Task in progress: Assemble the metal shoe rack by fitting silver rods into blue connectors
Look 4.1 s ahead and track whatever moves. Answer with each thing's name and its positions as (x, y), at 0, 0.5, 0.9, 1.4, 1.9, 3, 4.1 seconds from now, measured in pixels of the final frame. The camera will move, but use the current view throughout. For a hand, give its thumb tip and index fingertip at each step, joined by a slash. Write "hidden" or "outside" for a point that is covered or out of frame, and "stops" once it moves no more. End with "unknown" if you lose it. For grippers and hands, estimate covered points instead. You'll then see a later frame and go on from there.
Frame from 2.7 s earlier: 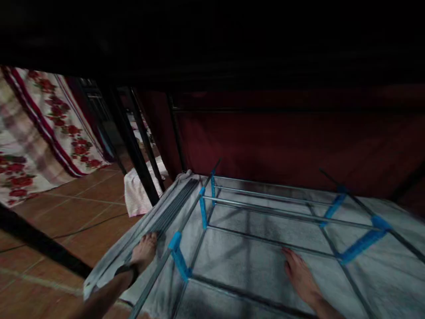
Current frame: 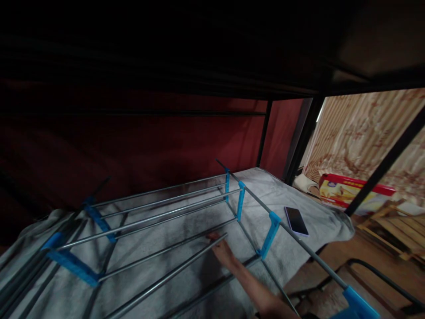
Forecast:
silver metal rod: hidden (150, 254) (195, 244) (190, 243) (190, 242) (180, 238) (190, 230)

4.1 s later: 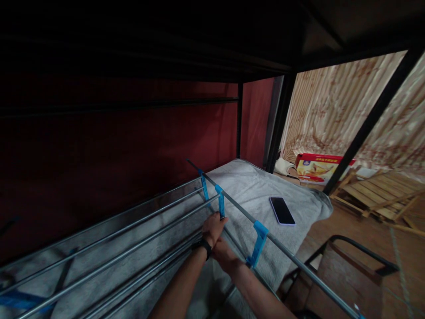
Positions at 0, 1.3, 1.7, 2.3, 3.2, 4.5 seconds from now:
silver metal rod: (163, 263) (162, 260) (163, 261) (163, 264) (157, 259) (150, 266)
right hand: (206, 238)/(205, 242) (226, 222)/(221, 219) stops

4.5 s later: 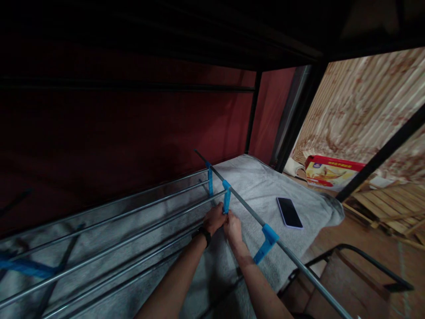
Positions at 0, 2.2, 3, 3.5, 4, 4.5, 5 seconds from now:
silver metal rod: (151, 252) (137, 271) (133, 271) (133, 270) (132, 274) (137, 274) (137, 274)
metal shoe rack frame with blue connectors: (163, 255) (152, 268) (153, 266) (154, 264) (158, 262) stops
left hand: (225, 214)/(226, 213) (205, 236)/(213, 228) (202, 238)/(213, 228) (204, 239)/(214, 229) (180, 268)/(187, 254) outside outside
right hand: (227, 218)/(223, 214) (225, 225)/(220, 220) (226, 226)/(222, 219) (222, 224)/(221, 220) (225, 239)/(228, 225) (162, 283)/(145, 273) (146, 280)/(130, 285)

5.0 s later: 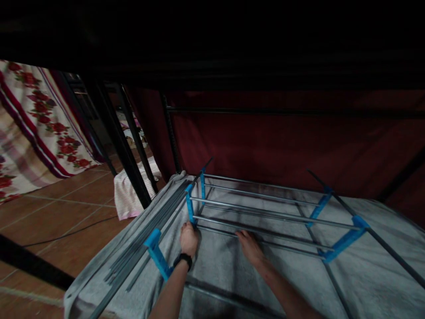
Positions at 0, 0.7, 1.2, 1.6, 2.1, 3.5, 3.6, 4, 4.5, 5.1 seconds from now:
left hand: (193, 230)/(193, 226) (198, 230)/(199, 229) stops
right hand: (244, 241)/(233, 235) (247, 243)/(237, 237) (248, 244)/(237, 237) (249, 244)/(237, 237) (259, 250)/(250, 238) (335, 265)/(329, 251) (335, 265)/(329, 251) unknown

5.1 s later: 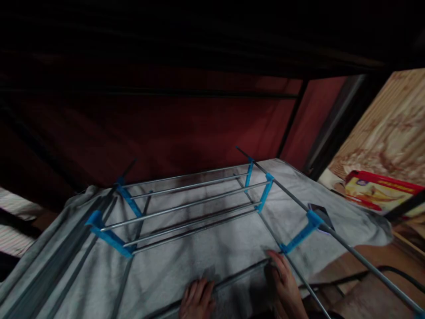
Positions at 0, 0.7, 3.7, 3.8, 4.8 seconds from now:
left hand: (206, 297)/(212, 283) (208, 287)/(214, 278) unknown
right hand: (273, 268)/(266, 255) (286, 261)/(283, 242) (283, 262)/(286, 254) (275, 260)/(275, 250) (162, 218)/(161, 217)

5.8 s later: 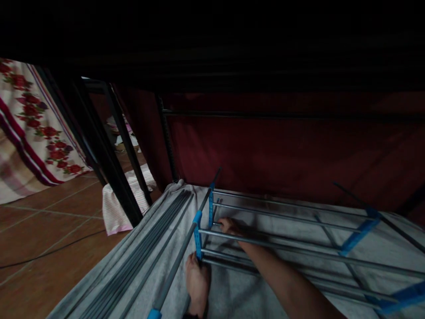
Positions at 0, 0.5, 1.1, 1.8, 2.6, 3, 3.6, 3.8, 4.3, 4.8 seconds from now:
metal shoe rack frame with blue connectors: (276, 276) (284, 281) (282, 283) (284, 283) (284, 282) (278, 275) (278, 275) (282, 278) stops

